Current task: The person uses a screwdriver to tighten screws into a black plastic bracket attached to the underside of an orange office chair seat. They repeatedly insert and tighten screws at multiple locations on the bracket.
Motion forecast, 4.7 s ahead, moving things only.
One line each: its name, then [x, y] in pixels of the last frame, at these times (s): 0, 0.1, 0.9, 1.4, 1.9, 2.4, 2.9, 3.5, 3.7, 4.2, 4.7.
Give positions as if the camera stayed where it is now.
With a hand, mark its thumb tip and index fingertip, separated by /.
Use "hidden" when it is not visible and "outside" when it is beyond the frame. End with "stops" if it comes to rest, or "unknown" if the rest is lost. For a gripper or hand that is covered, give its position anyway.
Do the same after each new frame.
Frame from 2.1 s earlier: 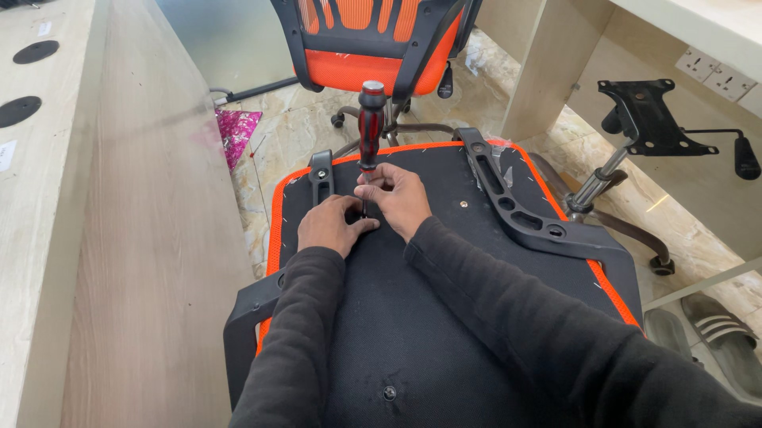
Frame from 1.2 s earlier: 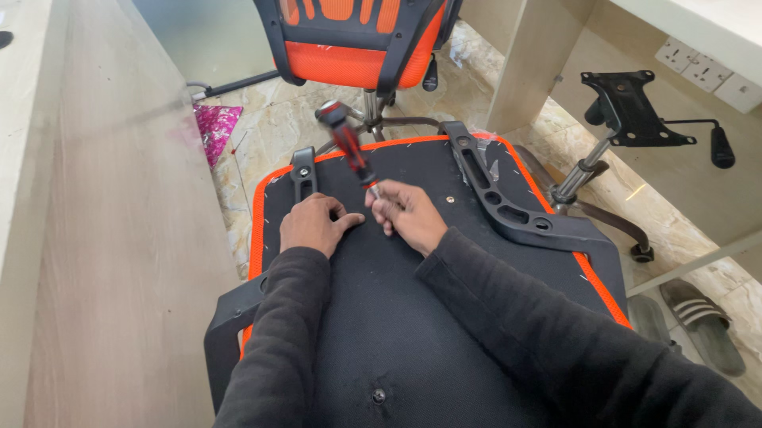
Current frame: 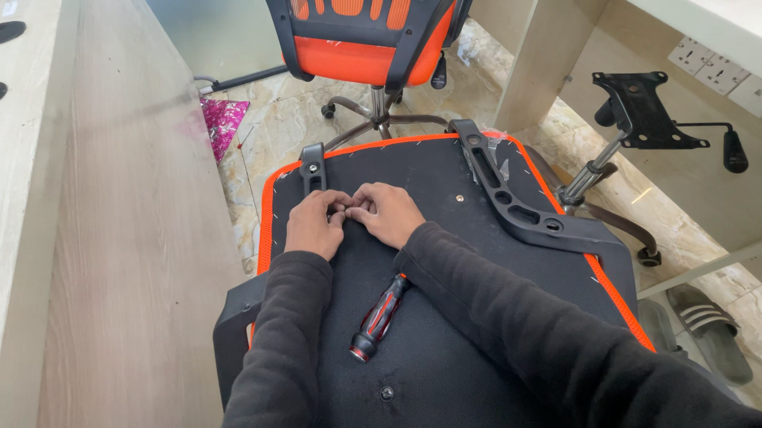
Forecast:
left hand: [343, 213]/[346, 199] [339, 211]/[345, 194] [340, 200]/[341, 191] stops
right hand: [349, 213]/[356, 203] [353, 221]/[359, 212] [357, 216]/[360, 208] [361, 224]/[347, 220] [358, 218]/[359, 210] [360, 223]/[340, 207] [359, 217]/[361, 207] [357, 218]/[355, 202] [363, 218]/[344, 210] [358, 215]/[360, 206] [363, 218]/[343, 215]

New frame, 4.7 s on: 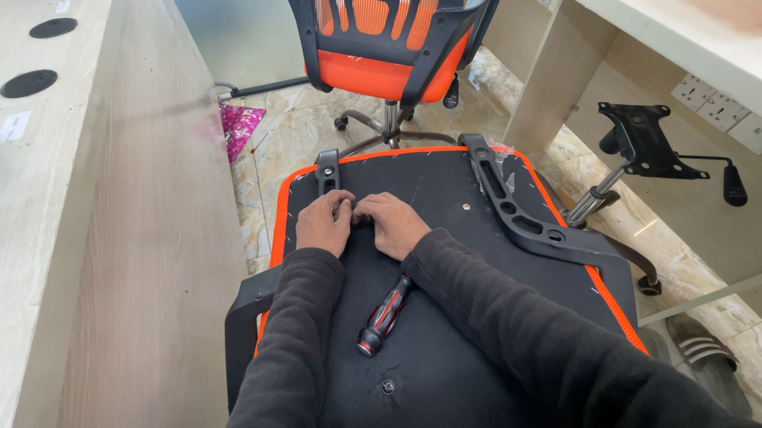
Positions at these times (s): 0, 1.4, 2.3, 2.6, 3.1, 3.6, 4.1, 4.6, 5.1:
left hand: [348, 201]/[350, 196] [340, 193]/[344, 196] [347, 202]/[345, 196] [345, 210]/[348, 202] [363, 227]/[355, 213] [363, 222]/[353, 210] [365, 219]/[354, 211] [344, 204]/[346, 197] [340, 202]/[343, 195]
right hand: [373, 221]/[354, 217] [365, 220]/[367, 213] [363, 217]/[369, 210] [367, 215]/[358, 208] [370, 217]/[357, 203] [363, 211]/[362, 205] [375, 220]/[362, 204] [363, 216]/[363, 195] [371, 216]/[354, 194]

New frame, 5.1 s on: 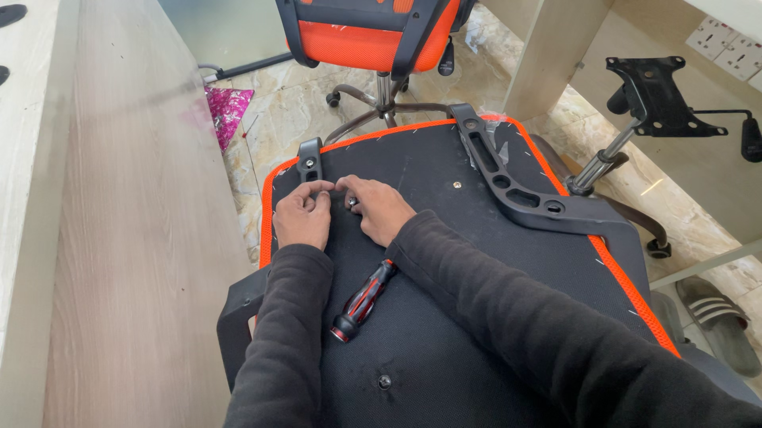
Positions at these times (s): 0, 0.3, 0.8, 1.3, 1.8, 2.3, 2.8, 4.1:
long silver screw: [354, 202] [352, 201] [350, 202] [349, 200] [348, 200] [350, 200] [352, 199] [366, 249]
left hand: [325, 195]/[327, 187] [324, 194]/[327, 186] [323, 194]/[326, 186] [323, 193]/[325, 185] [322, 194]/[326, 186] [322, 195]/[325, 187] [322, 195]/[326, 186] [317, 193]/[297, 165]
right hand: [359, 207]/[339, 185] [354, 207]/[345, 187] [349, 208]/[333, 189] [346, 212]/[343, 181] [354, 207]/[337, 182] [355, 204]/[344, 181] [345, 210]/[348, 189] [362, 244]/[356, 234]

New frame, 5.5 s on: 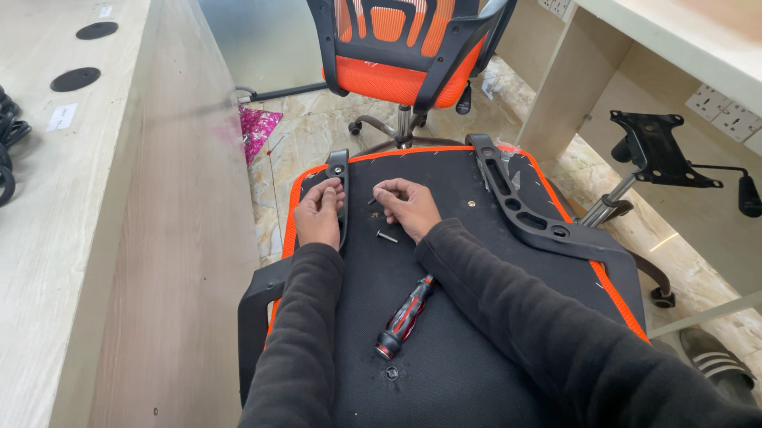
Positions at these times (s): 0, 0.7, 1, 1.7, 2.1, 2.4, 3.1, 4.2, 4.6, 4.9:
left hand: [329, 188]/[336, 180] [362, 207]/[365, 198] stops
right hand: [378, 193]/[375, 193] [375, 209]/[376, 203] [372, 214]/[379, 210] [371, 215]/[381, 211] [370, 214]/[382, 211] [369, 215]/[374, 210] [368, 217]/[374, 207] [372, 215]/[384, 210] stops

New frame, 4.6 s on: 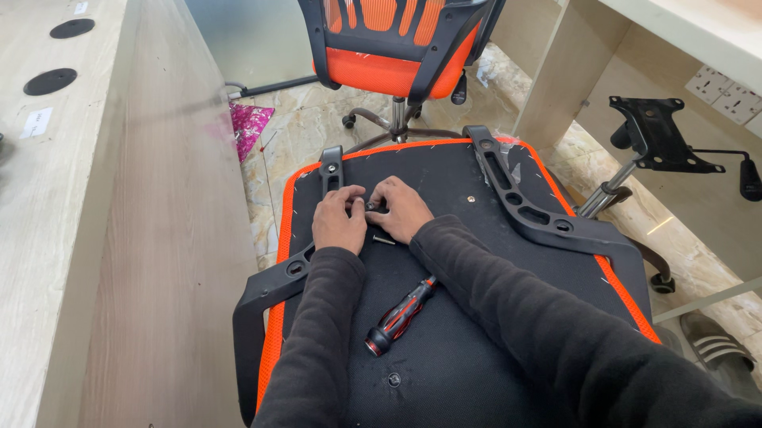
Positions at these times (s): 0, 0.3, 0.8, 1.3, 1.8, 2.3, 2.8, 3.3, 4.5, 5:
red and black screwdriver: [408, 308] [408, 308] [408, 308] [408, 308] [408, 308] [411, 305] [418, 138] [380, 124] [372, 126] [370, 126]
left hand: [359, 202]/[361, 193] [359, 202]/[361, 193] [360, 202]/[362, 193] [367, 204]/[370, 195] [370, 206]/[372, 198] [403, 233]/[399, 210] [382, 230]/[384, 190] [374, 212]/[369, 195] [378, 206]/[365, 185] [377, 205]/[366, 187]
right hand: [369, 216]/[378, 208] [369, 214]/[382, 211] [368, 214]/[378, 206] [373, 212]/[381, 207] [418, 265]/[405, 233] [456, 276]/[442, 274] [415, 187]/[409, 181] [376, 173]/[372, 172] [371, 175]/[364, 173] [369, 176]/[362, 173]

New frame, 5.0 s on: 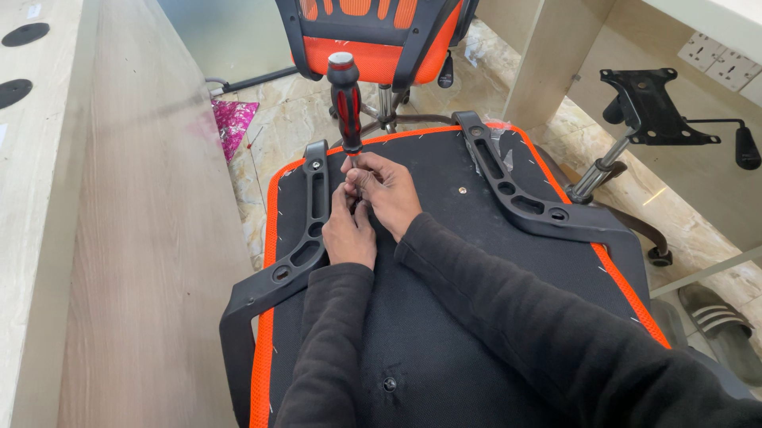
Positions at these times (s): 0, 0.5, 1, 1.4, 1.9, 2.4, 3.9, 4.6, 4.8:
red and black screwdriver: [349, 120] [333, 127] [324, 129] [339, 123] [316, 134] [316, 128] [323, 125] [338, 119] [339, 120]
right hand: [351, 173]/[344, 171] [346, 176]/[343, 175] stops

